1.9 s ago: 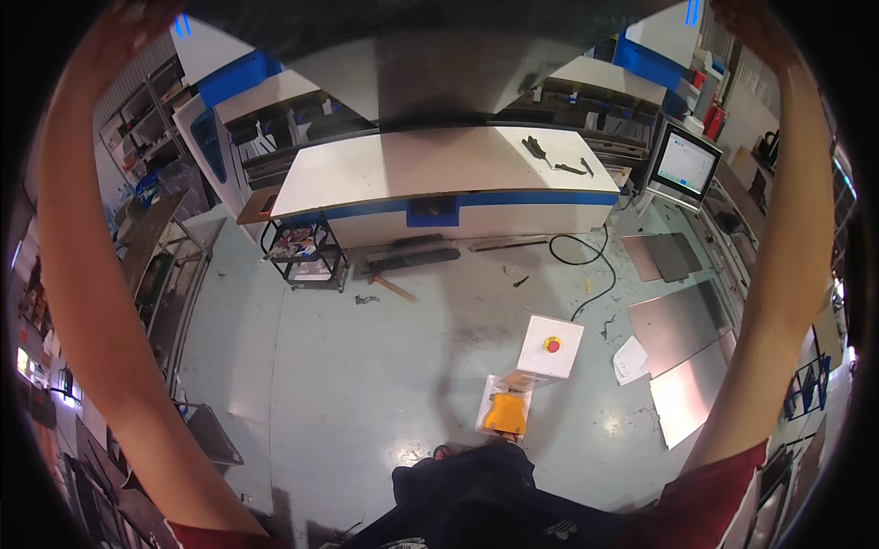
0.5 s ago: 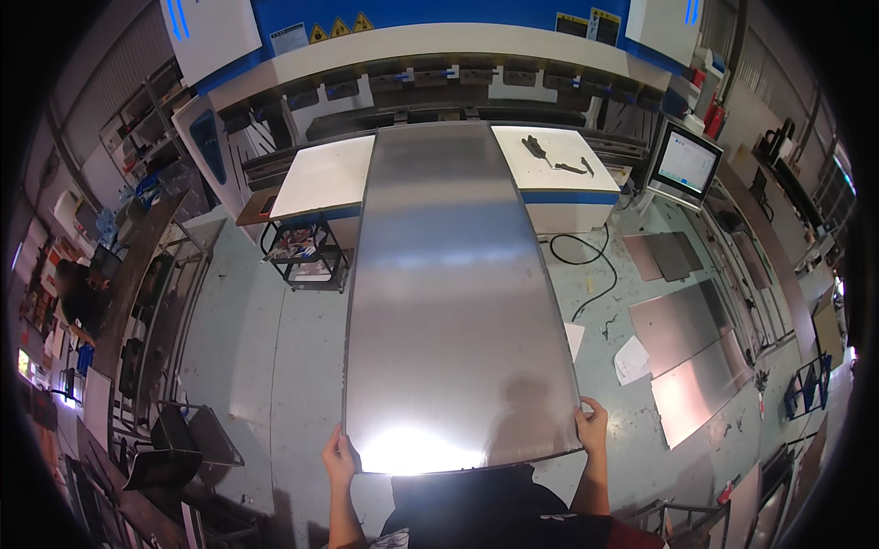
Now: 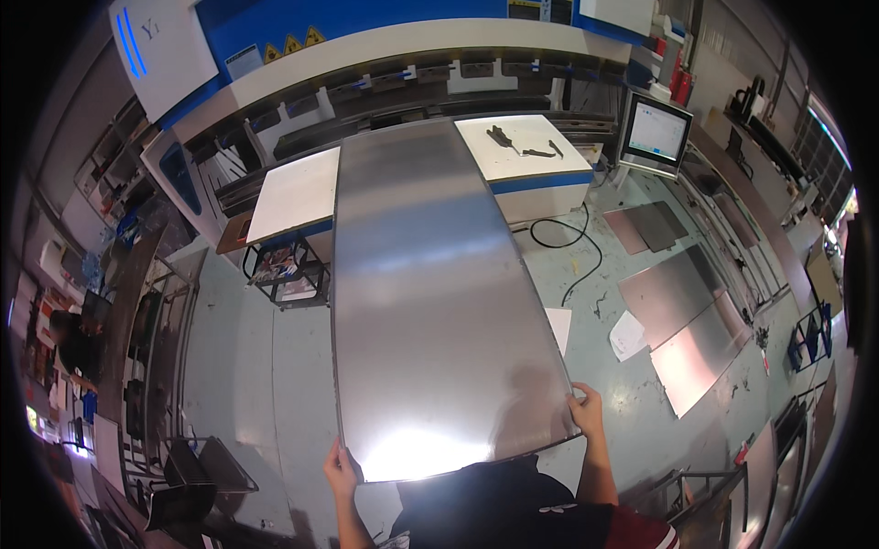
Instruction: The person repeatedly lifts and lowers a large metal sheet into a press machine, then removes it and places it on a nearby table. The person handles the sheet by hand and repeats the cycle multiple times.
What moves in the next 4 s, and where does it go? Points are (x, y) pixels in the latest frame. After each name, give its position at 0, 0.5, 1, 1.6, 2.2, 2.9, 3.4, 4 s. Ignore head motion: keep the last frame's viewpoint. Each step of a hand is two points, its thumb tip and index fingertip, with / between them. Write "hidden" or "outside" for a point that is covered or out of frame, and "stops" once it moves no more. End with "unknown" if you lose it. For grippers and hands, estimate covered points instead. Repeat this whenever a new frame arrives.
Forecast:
large metal sheet: (437, 281) (436, 281) (436, 277) (440, 279) (442, 281) (441, 284) (439, 286) (424, 300)
left hand: (342, 450)/(338, 439) (344, 449)/(338, 438) (346, 451)/(340, 439) (345, 452)/(340, 440) (346, 452)/(341, 440) (345, 449)/(339, 438) (340, 448)/(334, 437) (134, 426)/(150, 354)
right hand: (570, 397)/(571, 388) (568, 398)/(570, 389) (567, 400)/(570, 389) (566, 400)/(569, 389) (567, 399)/(570, 387) (568, 399)/(570, 385) (570, 398)/(572, 387) (746, 337)/(690, 262)

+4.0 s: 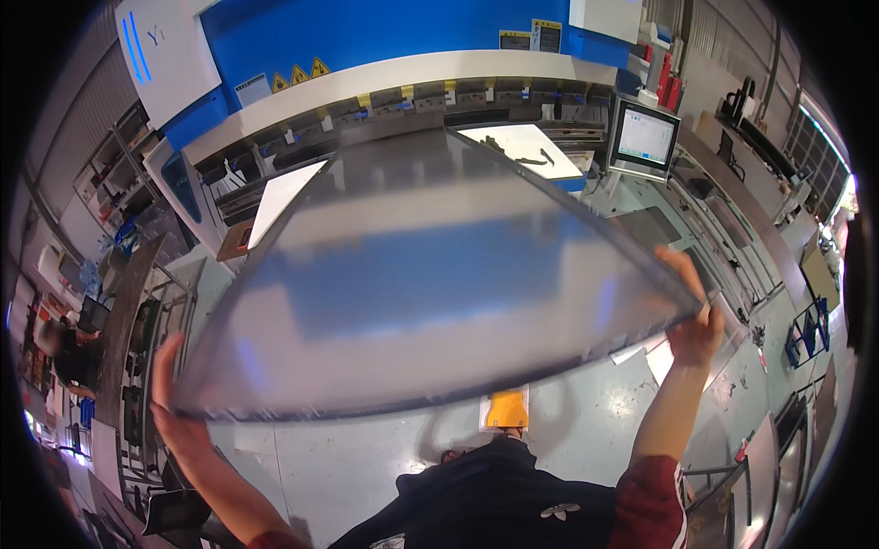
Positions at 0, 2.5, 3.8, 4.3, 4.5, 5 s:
large metal sheet: (429, 268) (377, 26) (427, 292) (425, 281) stops
right hand: (721, 306)/(666, 246) outside (565, 397)/(567, 376) (562, 390)/(563, 369) (559, 391)/(562, 374) (511, 339)/(494, 331)

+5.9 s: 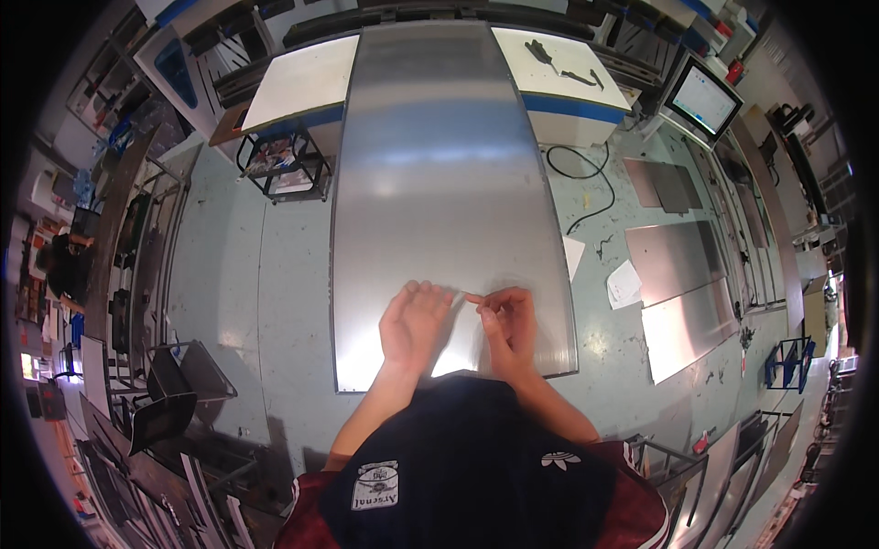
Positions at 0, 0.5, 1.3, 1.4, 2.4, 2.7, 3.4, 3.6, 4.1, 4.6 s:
left hand: (405, 288)/(415, 289) (393, 304)/(421, 297) (368, 326)/(365, 331) (344, 334)/(339, 338) (334, 352)/(333, 344) (331, 353)/(332, 343) (325, 351)/(323, 345) (329, 348)/(327, 341) (299, 341)/(295, 330) (192, 350)/(217, 311)
right hand: (486, 313)/(493, 295) (473, 321)/(482, 299) (546, 305)/(556, 298) (558, 312)/(572, 303) (573, 330)/(576, 323) (574, 329)/(577, 324) (581, 326)/(586, 312) (573, 326)/(578, 312) (598, 318)/(605, 299) (703, 293)/(684, 261)

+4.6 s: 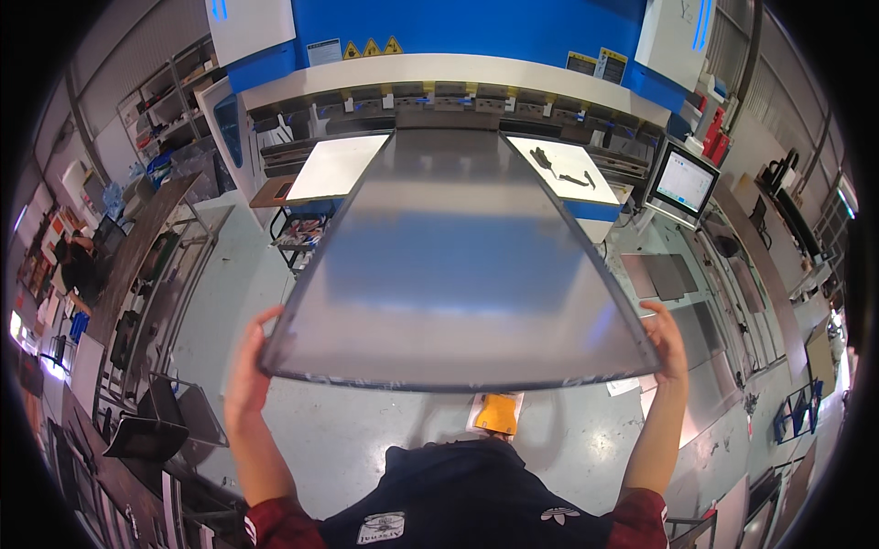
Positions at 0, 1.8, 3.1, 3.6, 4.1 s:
large metal sheet: (450, 247) (452, 47) (448, 243) (439, 248) (357, 278)

